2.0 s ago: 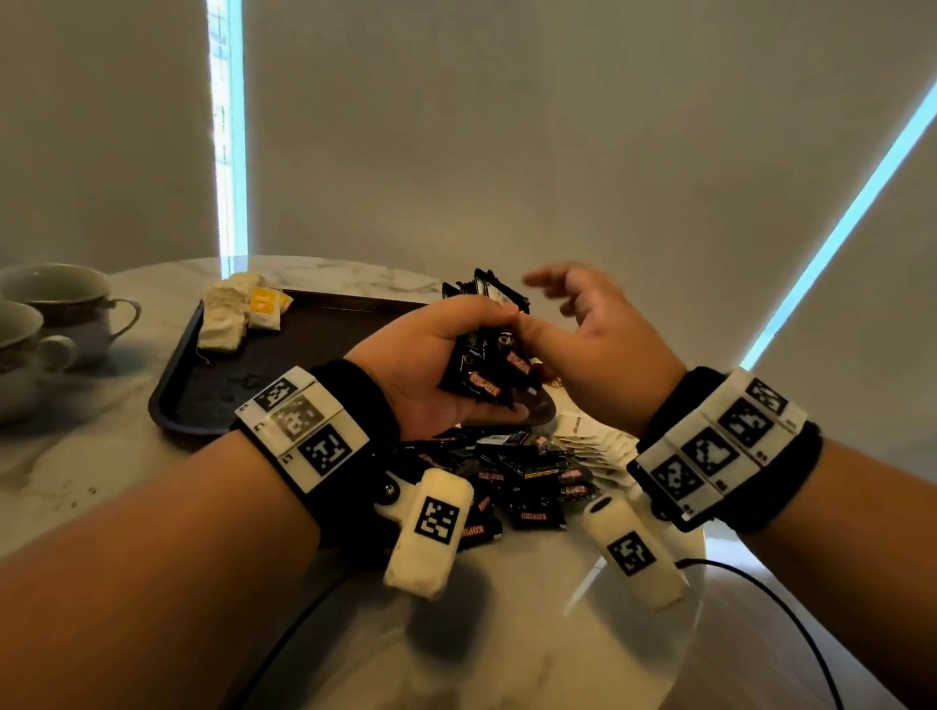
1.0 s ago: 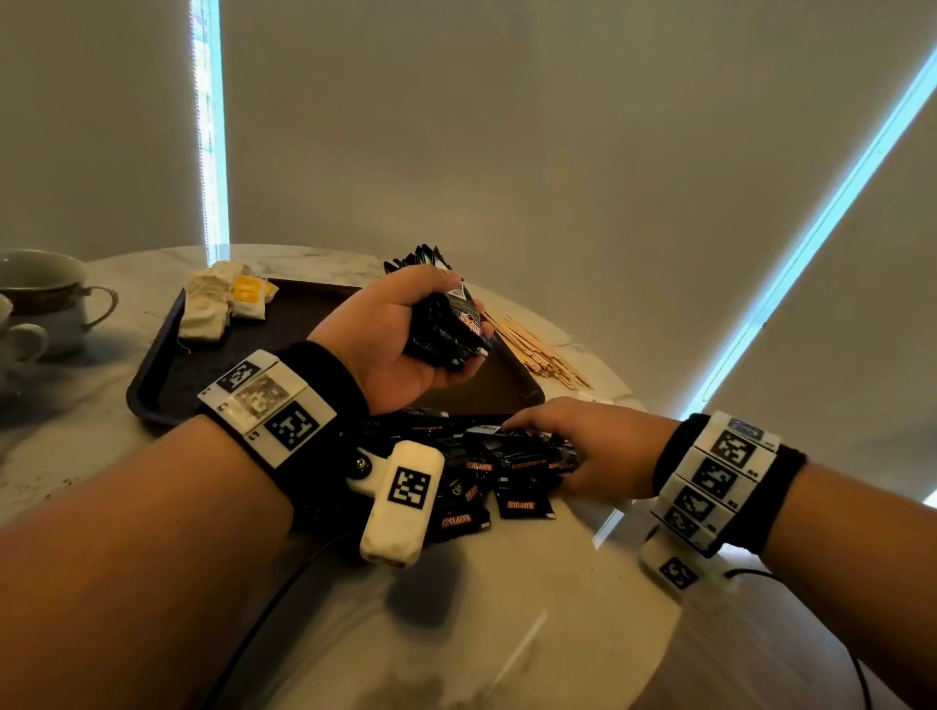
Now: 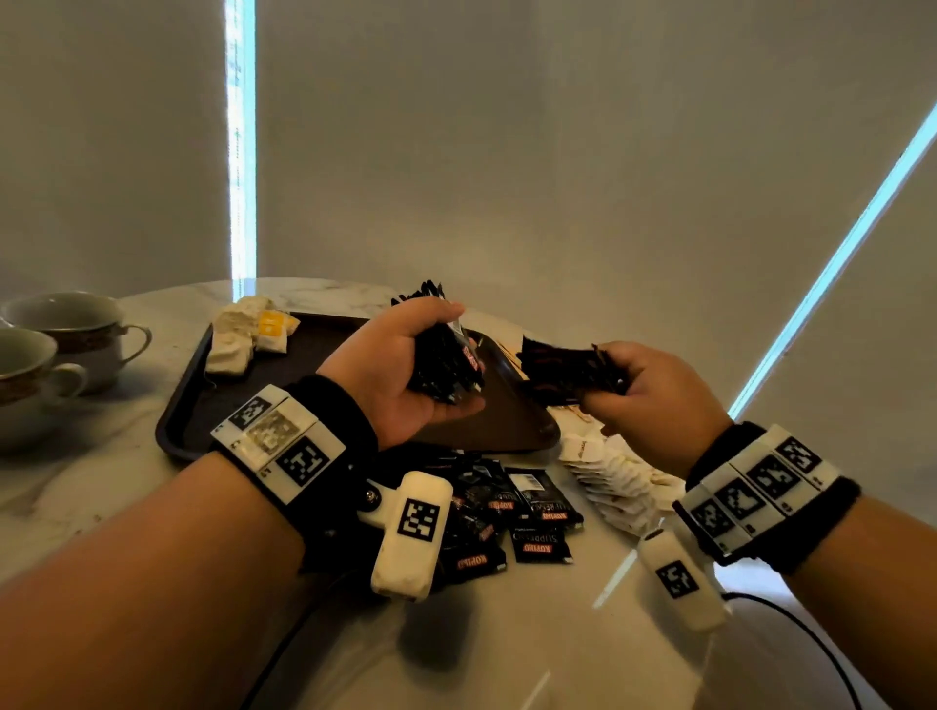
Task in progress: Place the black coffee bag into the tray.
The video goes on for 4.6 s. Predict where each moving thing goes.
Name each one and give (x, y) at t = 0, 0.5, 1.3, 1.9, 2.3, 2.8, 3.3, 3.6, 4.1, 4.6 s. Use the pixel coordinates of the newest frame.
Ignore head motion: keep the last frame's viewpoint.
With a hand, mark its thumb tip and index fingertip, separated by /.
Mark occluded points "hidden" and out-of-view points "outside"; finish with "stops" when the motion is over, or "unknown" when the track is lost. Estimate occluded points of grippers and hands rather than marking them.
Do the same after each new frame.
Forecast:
bunch of black coffee sachets: (442, 347) (428, 326) (391, 306) (306, 272) (284, 302) (270, 311) (278, 314) (293, 311) (290, 302) (287, 298)
small stack of black coffee sachets: (568, 370) (476, 326) hidden hidden hidden hidden hidden hidden hidden hidden
left hand: (465, 311)/(471, 325) (454, 273)/(492, 309) (400, 263)/(411, 275) (313, 223)/(327, 240) (285, 256)/(299, 268) (265, 263)/(291, 262) (276, 267)/(311, 284) (287, 255)/(329, 287) (272, 275)/(318, 291) (267, 276)/(315, 285)
right hand: (582, 396)/(566, 372) (464, 354)/(439, 295) (499, 417)/(515, 441) (474, 418)/(468, 425) (469, 433)/(444, 433) (427, 244)/(415, 269) (324, 275)/(303, 270) (293, 353)/(294, 293) (289, 332)/(300, 282) (295, 325)/(300, 283)

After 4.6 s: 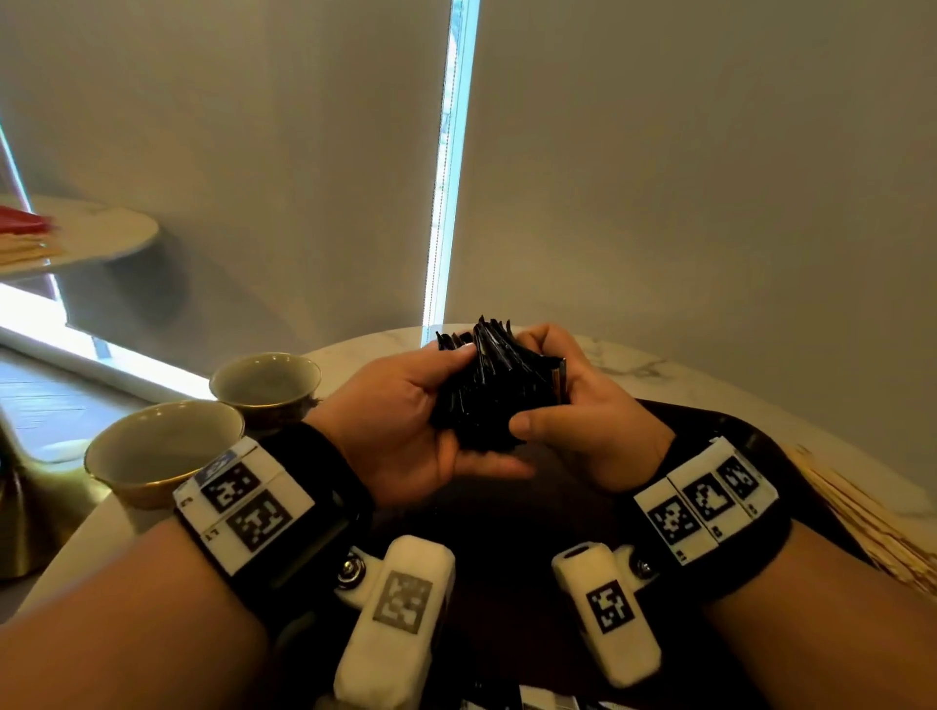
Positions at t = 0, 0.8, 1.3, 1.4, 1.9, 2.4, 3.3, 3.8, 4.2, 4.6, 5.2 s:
bunch of black coffee sachets: (498, 382) (463, 384) (429, 342) (425, 340) (424, 344) (426, 344) (426, 346) (426, 348) (455, 382) (462, 389) (434, 359)
black coffee sachet with red cup: hidden (503, 364) (542, 396) (529, 402) (510, 422) (500, 426) stops
black coffee sachet with red cup: hidden hidden hidden hidden hidden hidden hidden hidden hidden (469, 339) (567, 365)
left hand: (476, 351)/(532, 361) (456, 340)/(494, 350) (419, 301)/(449, 309) (415, 293)/(439, 306) (413, 300)/(444, 311) (412, 296)/(441, 310) (409, 296)/(438, 312) (413, 300)/(440, 312) (447, 336)/(480, 343) (463, 341)/(488, 350) (423, 309)/(446, 314)
right hand: (508, 428)/(516, 362) (501, 399)/(482, 340) (548, 398)/(543, 395) (550, 419)/(543, 404) (524, 423)/(530, 405) (528, 413)/(528, 413) (521, 410)/(502, 417) (526, 399)/(500, 415) (531, 388)/(514, 313) (511, 392)/(490, 351) (580, 349)/(572, 356)

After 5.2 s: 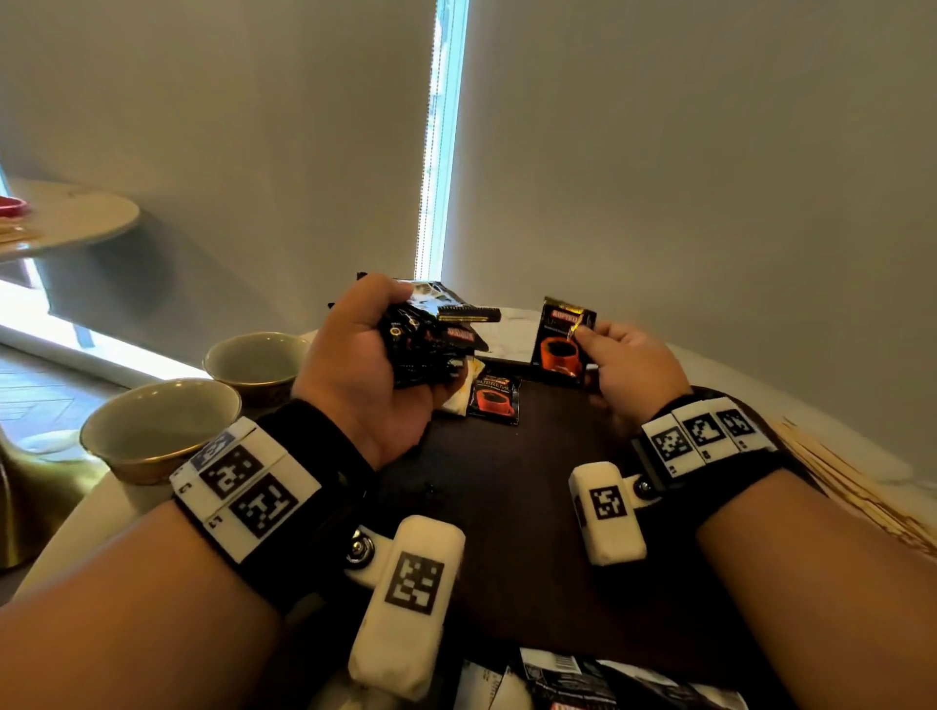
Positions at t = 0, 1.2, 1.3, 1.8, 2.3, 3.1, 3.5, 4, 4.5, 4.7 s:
bunch of black coffee sachets: (430, 335) (431, 336) (430, 337) (433, 340) (459, 357) (430, 334) stops
black coffee sachet with red cup: (562, 341) (540, 401) stops
black coffee sachet with red cup: hidden hidden hidden hidden (506, 345) (525, 360) (505, 393) (498, 395) (492, 400) (491, 400)
left hand: (419, 284)/(442, 290) (418, 283)/(446, 290) (419, 282)/(445, 292) (421, 286)/(449, 290) (459, 300)/(488, 309) (422, 268)/(454, 288) stops
right hand: (574, 327)/(566, 334) (557, 389)/(564, 390) (557, 381)/(562, 390) (562, 371)/(568, 385) (513, 351)/(494, 289) (541, 356)/(535, 355) (528, 407)/(527, 382) (525, 411)/(521, 385) stops

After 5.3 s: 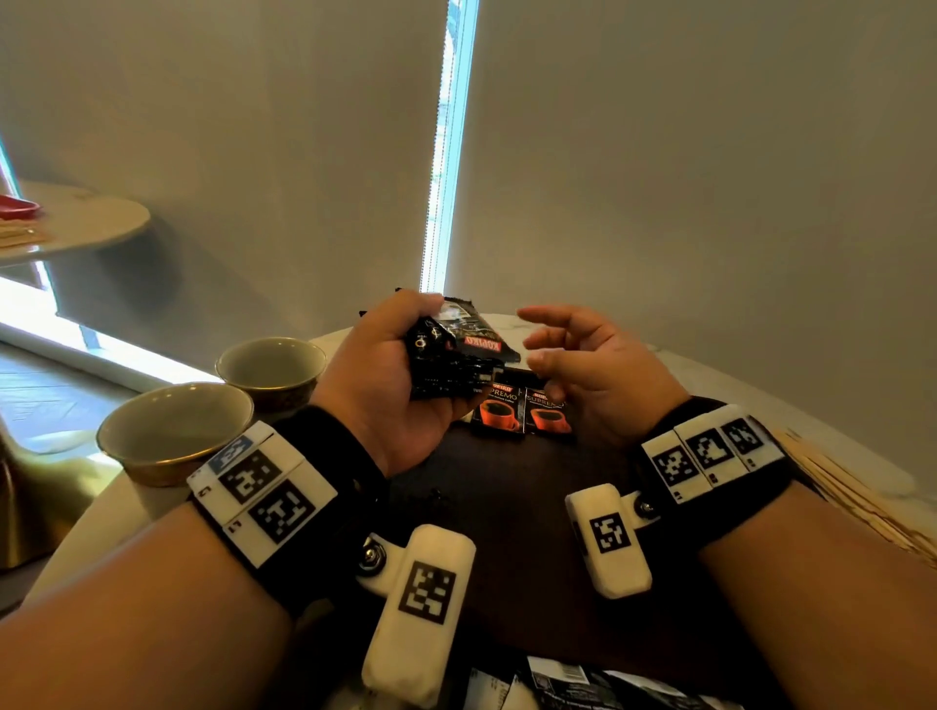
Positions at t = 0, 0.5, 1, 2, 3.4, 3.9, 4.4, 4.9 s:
bunch of black coffee sachets: (454, 351) (460, 351) (452, 351) (446, 342) (448, 345) (467, 355) (469, 363) (442, 366)
black coffee sachet with red cup: hidden (503, 340) (517, 299) (552, 419) (549, 420) (541, 430) stops
black coffee sachet with red cup: hidden hidden hidden hidden hidden hidden (497, 353) (528, 336)
left hand: (448, 295)/(476, 307) (456, 290)/(490, 310) (455, 302)/(475, 312) (451, 315)/(455, 311) (454, 316)/(459, 315) (473, 319)/(487, 326) (475, 318)/(493, 328) (459, 319)/(470, 340)
right hand: (528, 363)/(518, 316) (517, 365)/(494, 316) (552, 313)/(536, 298) (570, 400)/(573, 399) (578, 402)/(578, 396) (539, 373)/(518, 306) (521, 368)/(500, 328) (552, 332)/(550, 332)

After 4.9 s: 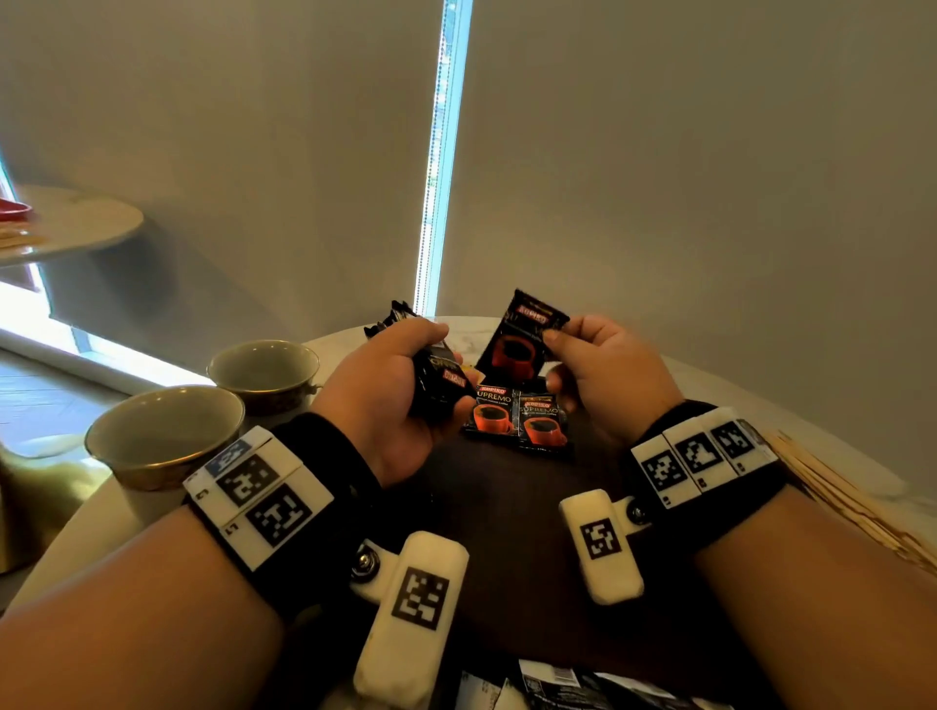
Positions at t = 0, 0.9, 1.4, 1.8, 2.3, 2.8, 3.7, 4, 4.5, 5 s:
bunch of black coffee sachets: (435, 369) (422, 354) (422, 354) (424, 355) (425, 354) (438, 392) (443, 392) stops
black coffee sachet with red cup: (521, 340) (490, 421) (487, 419) (480, 427) (480, 428) (484, 429) (490, 428) stops
left hand: (451, 322)/(463, 343) (428, 286)/(448, 332) (431, 286)/(449, 329) (431, 288)/(449, 333) (431, 288)/(447, 333) (468, 342)/(474, 365) stops
right hand: (545, 335)/(543, 336) (520, 417)/(508, 405) (516, 413)/(504, 402) (513, 404)/(504, 398) (508, 393)/(518, 401) (514, 383)/(518, 401) (510, 383)/(513, 398) (509, 378)/(515, 389) (506, 374)/(517, 382) (491, 383)/(500, 405)

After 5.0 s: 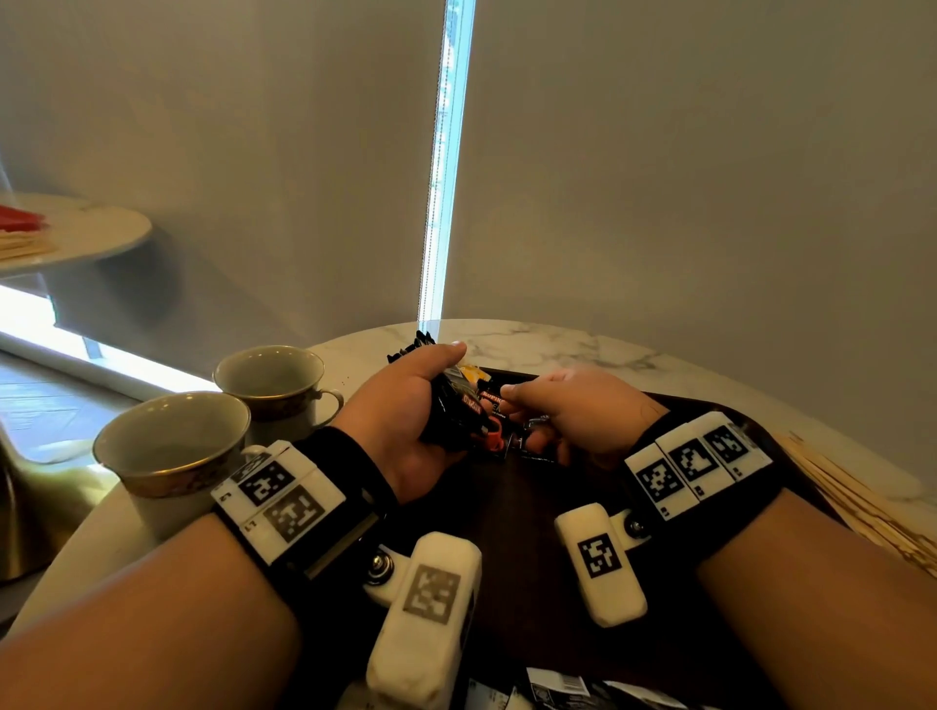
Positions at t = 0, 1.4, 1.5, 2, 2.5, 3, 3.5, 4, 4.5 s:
bunch of black coffee sachets: (451, 398) (450, 393) (449, 391) (443, 369) (432, 356) (435, 360) (439, 367) (440, 370) (463, 373)
left hand: (469, 348)/(481, 373) (469, 344)/(480, 371) (468, 339)/(480, 368) (455, 310)/(469, 342) (435, 291)/(451, 324) (436, 299)/(459, 332) (441, 296)/(462, 341) (451, 306)/(468, 350) (458, 328)/(486, 346)
right hand: (496, 386)/(505, 409) (499, 375)/(512, 407) (503, 373)/(516, 404) (538, 344)/(534, 369) (510, 399)/(522, 397) (508, 461)/(507, 417) (545, 406)/(553, 411) (533, 416)/(528, 401) (522, 363)/(473, 343)

